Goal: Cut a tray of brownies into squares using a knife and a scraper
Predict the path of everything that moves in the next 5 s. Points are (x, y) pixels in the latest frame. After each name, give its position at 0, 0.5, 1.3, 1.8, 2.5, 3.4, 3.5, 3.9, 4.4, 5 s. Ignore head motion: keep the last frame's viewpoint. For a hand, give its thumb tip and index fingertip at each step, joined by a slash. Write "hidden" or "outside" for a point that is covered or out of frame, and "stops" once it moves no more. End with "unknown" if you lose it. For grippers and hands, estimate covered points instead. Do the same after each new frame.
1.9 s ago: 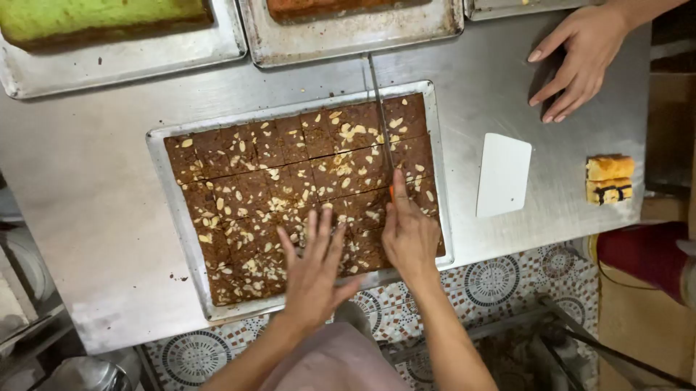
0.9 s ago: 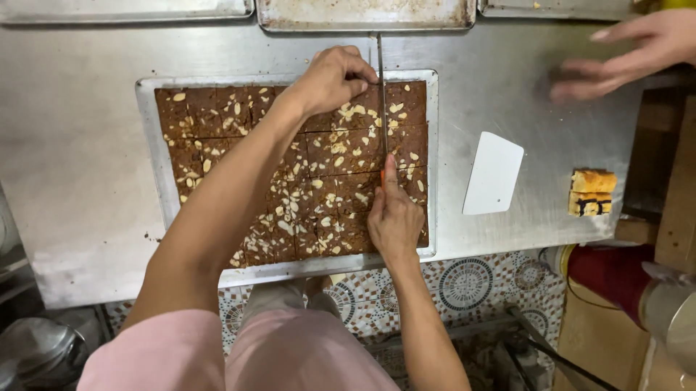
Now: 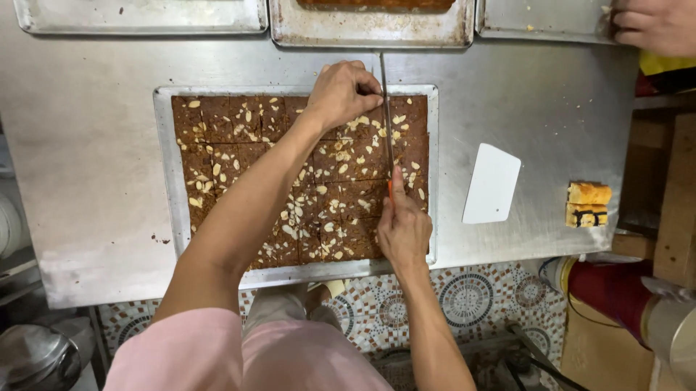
long knife with orange handle: (389, 147) (391, 174) (389, 155) (389, 206) (391, 227) (390, 259) (389, 262) (393, 293) (385, 287) (528, 175)
left hand: (385, 104)/(379, 96) (386, 105)/(378, 98) (364, 276)/(379, 196) (358, 257)/(378, 193) (369, 268)/(377, 193) (373, 268)/(377, 194) (376, 268)/(377, 191) (374, 267)/(378, 190) (372, 268)/(375, 188) (318, 229)/(305, 200)
right hand: (390, 198)/(400, 168) (395, 220)/(401, 186) (381, 215)/(389, 177) (385, 259)/(390, 219) (395, 294)/(400, 260) (389, 326)/(393, 290) (394, 318)/(398, 286) (400, 360)/(405, 326) (383, 355)/(395, 328) (494, 206)/(538, 190)

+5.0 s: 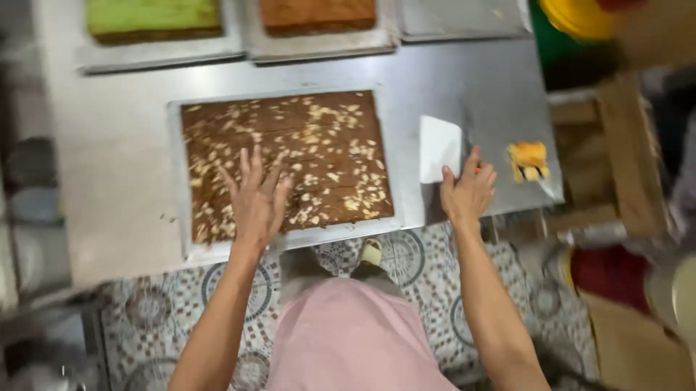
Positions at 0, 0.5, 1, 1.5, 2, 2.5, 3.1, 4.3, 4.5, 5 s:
white plastic scraper: (439, 149) (417, 110) (294, 100) (293, 112) (311, 155) (307, 188) (329, 176) (353, 112) (355, 123) (363, 172)
left hand: (292, 179)/(282, 162) (310, 227)/(298, 182) (312, 232)/(300, 176) (316, 234)/(302, 173) (273, 212)/(299, 172) (317, 236)/(301, 172) (307, 243)/(300, 176) (358, 228)/(347, 166) (356, 226)/(345, 165) (332, 215)/(344, 164)
right hand: (446, 169)/(477, 149) (411, 113)/(426, 91) (301, 107)/(298, 61) (301, 108)/(286, 78) (314, 149)/(308, 126) (311, 191)/(297, 152) (326, 175)/(329, 135) (349, 96)/(341, 76) (353, 105)/(342, 84) (356, 162)/(347, 135)

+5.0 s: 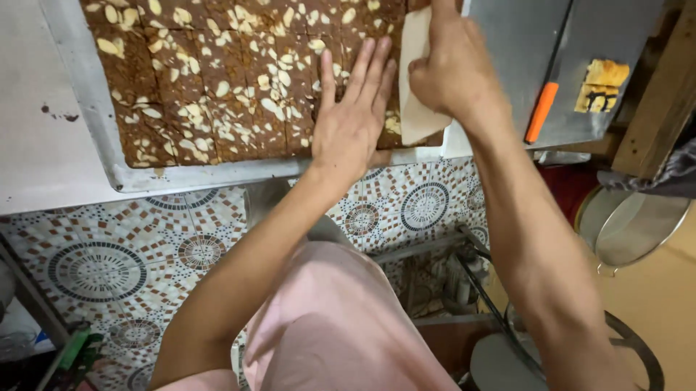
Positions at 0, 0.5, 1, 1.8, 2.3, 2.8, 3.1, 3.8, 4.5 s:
long knife with orange handle: (555, 60) (555, 60) (555, 60) (478, 115) outside outside outside (388, 36) (385, 112)
white plastic scraper: (419, 78) (401, 83) (518, 65) (505, 50) stops
left hand: (355, 135)/(394, 58) (381, 118)/(408, 56) (452, 138)/(467, 62) (401, 176)/(399, 86) (365, 158)/(373, 71) (363, 154)/(370, 73) (368, 155)/(374, 69) (344, 119)/(374, 69) (373, 159)/(378, 68)
right hand: (426, 64)/(419, 5) (404, 94)/(413, 43) (544, 37)/outside (490, 142)/(497, 120) (376, 73)/(417, 37) (390, 23)/outside (383, 28)/outside (385, 127)/(398, 75) (387, 193)/(397, 154)

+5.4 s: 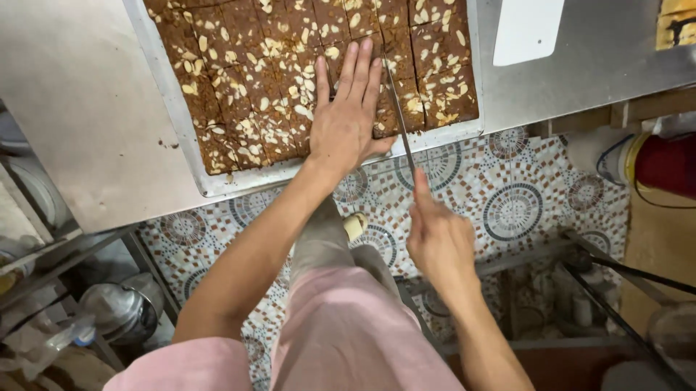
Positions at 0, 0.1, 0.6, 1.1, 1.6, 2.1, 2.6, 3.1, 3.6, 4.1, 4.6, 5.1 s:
long knife with orange handle: (406, 143) (406, 144) (406, 178) (488, 12) outside outside (451, 51) (457, 94) (462, 137) (452, 141) (534, 131) outside
left hand: (401, 146)/(379, 56) (402, 146)/(380, 58) (398, 148)/(378, 64) (447, 131)/(477, 63) (442, 129)/(442, 40) (456, 120)/(442, 40) (439, 126)/(443, 35) (455, 127)/(443, 41) (457, 129)/(442, 38) (453, 128)/(442, 34) (455, 113)/(449, 23) (404, 141)/(358, 56)
right hand: (419, 206)/(422, 168) (415, 209)/(422, 171) (416, 248)/(426, 219) (494, 81)/(508, 36) (446, 30)/outside (447, 49)/outside (460, 107)/(464, 62) (474, 157)/(477, 116) (485, 204)/(488, 165) (467, 203)/(478, 167) (535, 180)/(548, 153) (516, 7)/outside

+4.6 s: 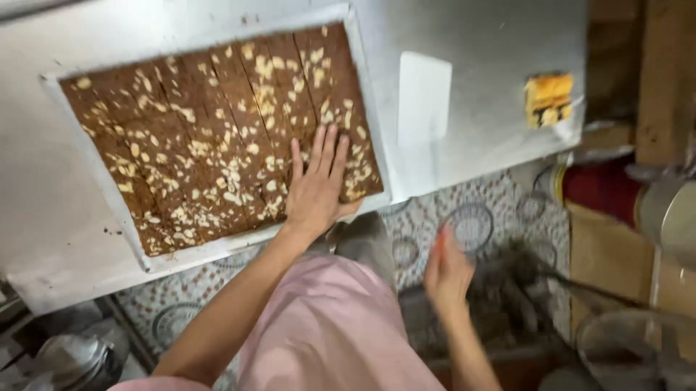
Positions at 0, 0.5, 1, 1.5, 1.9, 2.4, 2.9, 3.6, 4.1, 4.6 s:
long knife with orange handle: (440, 201) (452, 69) (462, 75) (475, 59) stops
white plastic scraper: (424, 98) (424, 98) (424, 98) (413, 90) (277, 68) (267, 75) (259, 72) (291, 161) (289, 174) (331, 136)
left hand: (362, 201)/(347, 137) (318, 230)/(268, 172) (265, 228)/(217, 175) (304, 248)/(264, 198) (302, 229)/(273, 167) (306, 232)/(279, 159) (310, 217)/(279, 150) (293, 210)/(282, 157) (309, 223)/(275, 159) (305, 226)/(284, 157)
right hand: (436, 249)/(443, 228) (408, 114)/(476, 74) (456, 142)/(451, 130) (398, 93)/(441, 68) (269, 58)/(259, 2) (268, 64)/(240, 20) (262, 73)/(233, 28) (287, 150)/(269, 124) (286, 172)/(271, 140) (325, 131)/(327, 82)

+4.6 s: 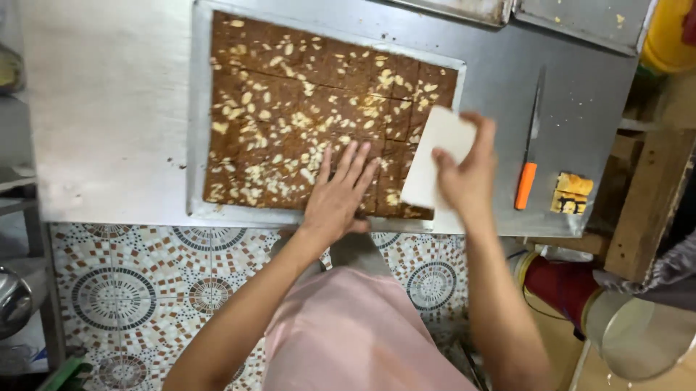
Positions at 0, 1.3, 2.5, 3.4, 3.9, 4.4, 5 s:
white plastic scraper: (438, 159) (368, 104) (445, 94) (435, 155) (424, 184) (451, 200) (524, 113)
left hand: (366, 230)/(377, 161) (351, 225)/(332, 161) (414, 220)/(415, 170) (403, 203)/(416, 170) (399, 199)/(416, 168) (405, 225)/(418, 176) (404, 228)/(398, 228)
right hand: (436, 153)/(465, 115) (382, 93)/(371, 61) (452, 86)/(452, 48) (443, 139)/(436, 110) (431, 176)/(432, 146) (439, 188)/(460, 155) (520, 102)/(544, 70)

